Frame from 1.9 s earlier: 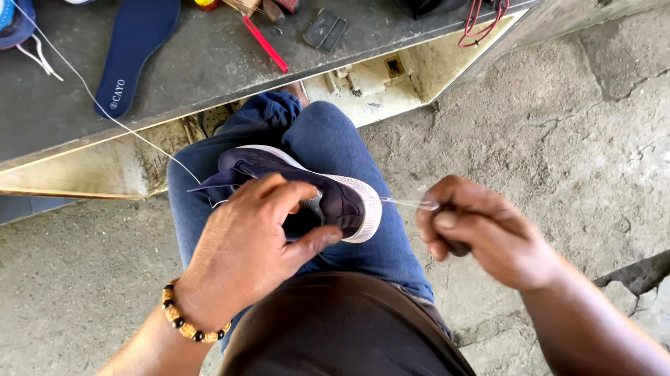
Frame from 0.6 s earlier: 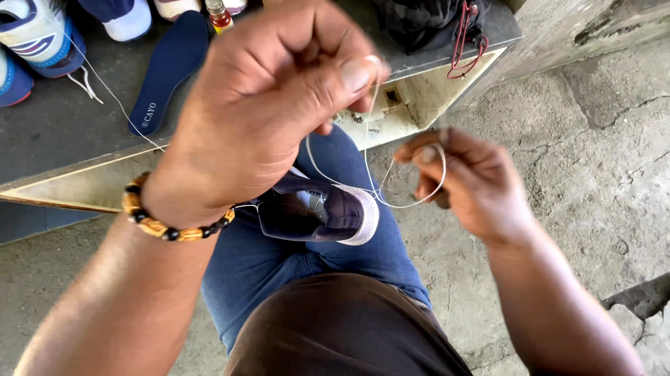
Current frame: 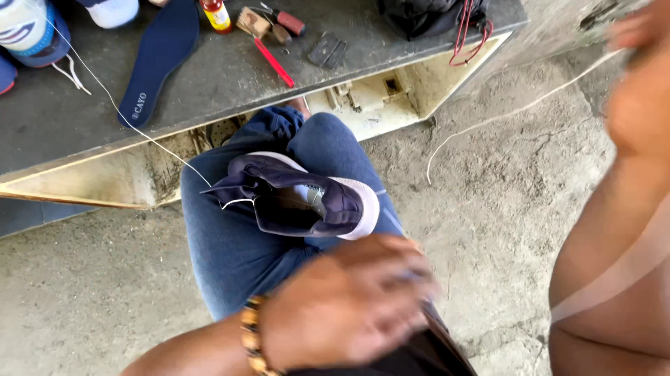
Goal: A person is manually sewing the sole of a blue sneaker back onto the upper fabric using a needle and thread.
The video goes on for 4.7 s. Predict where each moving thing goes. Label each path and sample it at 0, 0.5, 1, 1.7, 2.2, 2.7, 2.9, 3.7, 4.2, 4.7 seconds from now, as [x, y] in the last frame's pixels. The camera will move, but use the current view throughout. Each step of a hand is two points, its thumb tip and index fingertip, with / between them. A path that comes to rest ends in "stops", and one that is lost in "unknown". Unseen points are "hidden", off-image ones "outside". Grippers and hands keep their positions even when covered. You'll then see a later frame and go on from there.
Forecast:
navy sneaker with white sole: [295, 198] [301, 181] [307, 177] [297, 194] [309, 185] [310, 187] [306, 192] [305, 187] [296, 196] [295, 187]
stitching awl with dark handle: [426, 192] [403, 208] [431, 187] [414, 185] [407, 188] [405, 192] [402, 191] [412, 215] [378, 208] [438, 175]
white thread: [513, 110] [393, 188] [417, 168] [397, 188] [272, 203] [294, 194] [287, 195] [224, 153] [211, 157] [215, 153]
left hand: [417, 335]/[435, 306] [351, 212]/[325, 211] [350, 195]/[335, 197] [276, 197]/[264, 198] [228, 209]/[243, 232] [272, 201]/[240, 213] [255, 197]/[219, 221] [356, 247]/[349, 242] [348, 252]/[326, 254] [350, 237]/[339, 236]
right hand: [572, 27]/[562, 31] [379, 221]/[377, 207] [411, 190]/[403, 172] [381, 192]/[399, 197] [375, 197]/[394, 200] [373, 203]/[395, 203] [375, 203]/[397, 206] [391, 225]/[381, 207] [357, 210]/[350, 207] [429, 172]/[430, 180]

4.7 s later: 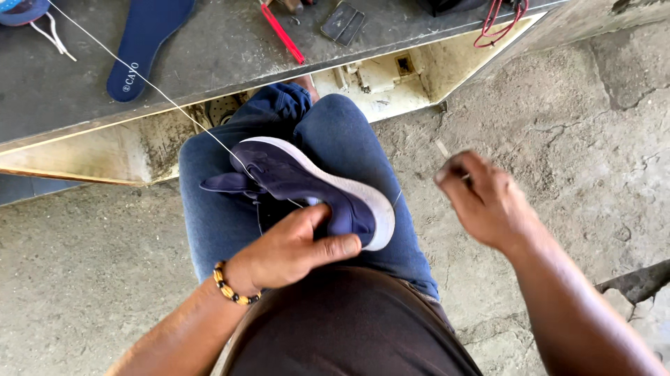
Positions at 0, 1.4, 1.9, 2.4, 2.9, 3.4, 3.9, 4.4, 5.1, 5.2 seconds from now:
navy sneaker with white sole: [309, 192] [313, 181] [299, 187] [311, 174] [293, 187] [295, 181] [304, 172] [300, 174] [308, 176] [310, 173]
stitching awl with dark handle: [461, 175] [412, 209] [395, 213] [407, 171] [400, 182] [407, 175] [397, 179] [400, 188] [477, 180] [435, 188]
white thread: [215, 139] [237, 159] [219, 161] [252, 186] [237, 212] [198, 238] [295, 207] [193, 128] [426, 180] [426, 175]
left hand: [364, 243]/[350, 240] [359, 221]/[359, 231] [358, 217]/[324, 233] [245, 198]/[248, 194] [208, 233]/[210, 218] [324, 242]/[299, 208] [273, 209]/[290, 207] [330, 205]/[341, 194] [326, 197]/[340, 169] [327, 195]/[338, 172]
right hand: [452, 172]/[450, 180] [415, 220]/[392, 203] [387, 212]/[407, 210] [400, 175]/[406, 172] [396, 187]/[395, 180] [399, 178]/[395, 172] [390, 184]/[395, 177] [386, 194]/[397, 185] [444, 201]/[444, 208] [408, 194]/[420, 185]

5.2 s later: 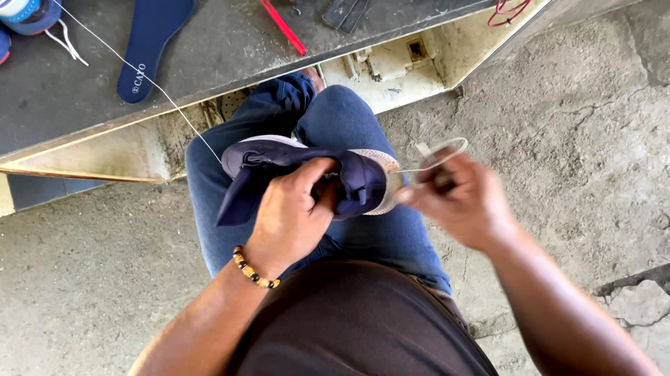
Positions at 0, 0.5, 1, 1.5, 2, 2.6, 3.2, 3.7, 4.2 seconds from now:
navy sneaker with white sole: [309, 167] [314, 177] [314, 177] [323, 163] [319, 172] [321, 176] stops
stitching awl with dark handle: [440, 178] [418, 172] [424, 182] [430, 183] [427, 185] [438, 195] [431, 174] [431, 181] [535, 201]
white thread: [429, 165] [274, 185] [209, 149] [413, 157] [411, 174] [217, 151] [218, 150] [220, 149] [475, 166]
left hand: [328, 189]/[338, 166] [245, 186]/[245, 162] [300, 188]/[291, 153] [368, 207]/[349, 179] [351, 200]/[342, 194] [343, 196]/[332, 195] [333, 193]/[313, 210] [333, 191]/[317, 210] [336, 200]/[333, 209]
right hand: [411, 185]/[423, 176] [414, 177]/[414, 177] [421, 184]/[406, 184] [428, 171]/[423, 176] [395, 195]/[399, 196] [432, 191]/[423, 188] [439, 176]/[419, 165] [447, 185]/[428, 177] [542, 192]/[510, 182]

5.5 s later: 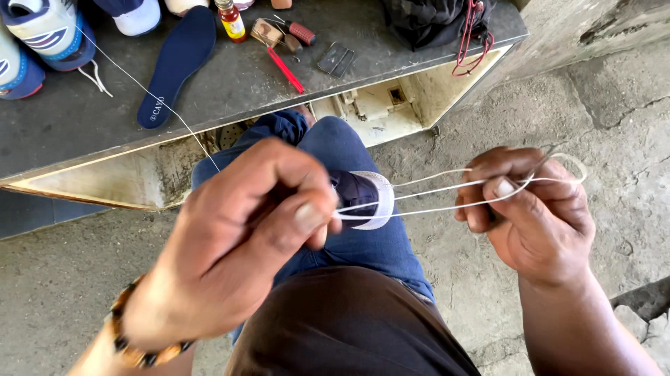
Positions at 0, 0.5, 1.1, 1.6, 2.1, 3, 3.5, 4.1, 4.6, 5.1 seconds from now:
navy sneaker with white sole: [340, 196] [340, 196] [315, 190] [327, 175] [321, 189] stops
stitching awl with dark handle: [513, 193] [587, 221] [499, 178] [402, 184] [455, 197] [421, 191] stops
white thread: [414, 204] [397, 284] [433, 210] [392, 177] [411, 183] [306, 197] [303, 196] [295, 202] [261, 208] [247, 183]
left hand: [316, 203]/[321, 217] [242, 270]/[269, 264] [358, 238]/[347, 200] [375, 198]/[354, 189] [318, 197]/[303, 193] [258, 187]/[254, 187] [269, 229]/[247, 212] [207, 211]/[206, 208] [265, 222]/[254, 215] [223, 201]/[223, 191]
right hand: [499, 198]/[481, 182] [570, 225]/[529, 196] [499, 157]/[507, 162] [388, 191]/[384, 166] [474, 179]/[462, 201] [385, 190]/[399, 194] [389, 191]/[402, 196] stops

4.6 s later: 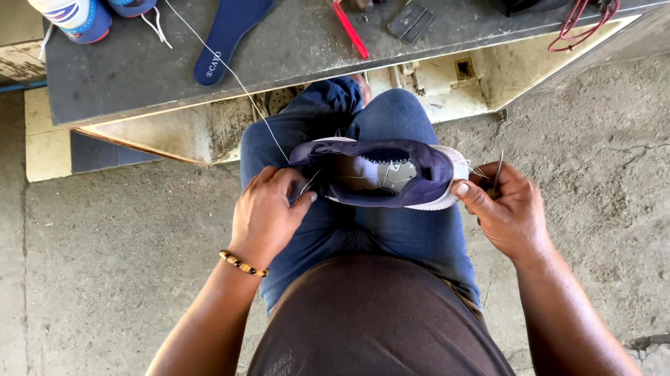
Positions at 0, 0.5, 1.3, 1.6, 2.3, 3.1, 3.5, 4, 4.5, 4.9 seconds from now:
navy sneaker with white sole: [375, 173] [376, 171] [369, 173] [373, 174] [386, 163] [386, 170] [382, 174] [377, 174] [374, 161] [380, 165]
stitching awl with dark handle: [495, 186] [492, 184] [491, 177] [514, 181] [508, 205] [497, 208] [480, 199] [454, 198] [475, 167] [469, 164]
white thread: [311, 182] [301, 154] [312, 161] [314, 164] [344, 157] [336, 164] [327, 169] [316, 170] [260, 97] [378, 165]
left hand: [312, 196]/[302, 187] [275, 171]/[277, 161] [263, 164]/[235, 188] [258, 158]/[249, 169] [440, 192]/[435, 185] [422, 207]/[435, 191] [425, 218]/[434, 197] [424, 221]/[435, 197] [388, 180]/[397, 156] [362, 172]/[364, 159]
right hand: [458, 185]/[470, 187] [458, 182]/[469, 186] [453, 180]/[481, 191] [475, 179]/[485, 180] [503, 211]/[487, 199] [494, 214]/[472, 187] [497, 211]/[465, 184] [469, 210]/[441, 196] [469, 168]/[458, 175] [467, 168]/[459, 167]

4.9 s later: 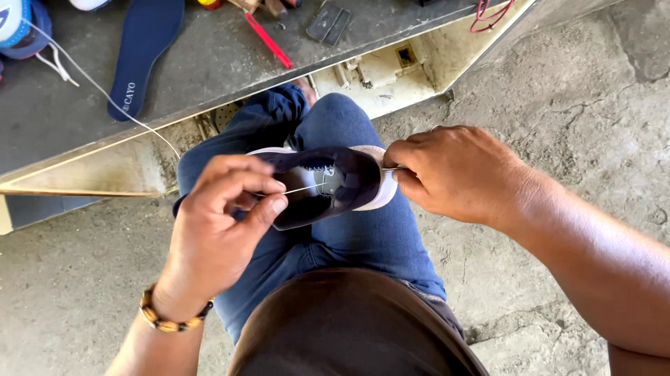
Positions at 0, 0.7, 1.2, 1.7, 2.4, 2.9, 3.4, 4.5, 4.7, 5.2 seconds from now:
stitching awl with dark handle: [396, 169] [394, 176] [394, 175] [397, 179] [473, 168] [409, 173] [429, 180] [419, 165] [427, 175] [429, 181]
white thread: [298, 190] [232, 170] [306, 221] [241, 174] [427, 163] [268, 195] [267, 212] [309, 204] stops
left hand: [283, 200]/[281, 187] [322, 196]/[325, 183] [244, 244]/[265, 246] [327, 203]/[349, 190] [316, 191]/[329, 158] [197, 206]/[206, 194] [218, 231]/[227, 240] [297, 221]/[296, 215] [300, 221]/[298, 213] [304, 221]/[301, 212]
right hand: [393, 174]/[388, 172] [388, 185]/[394, 174] [383, 182]/[394, 171] [390, 186]/[397, 175] [447, 177]/[453, 184] [390, 191]/[402, 190] [415, 185]/[406, 173] [430, 166]/[410, 157] [432, 173]/[412, 169] [424, 185]/[411, 179]

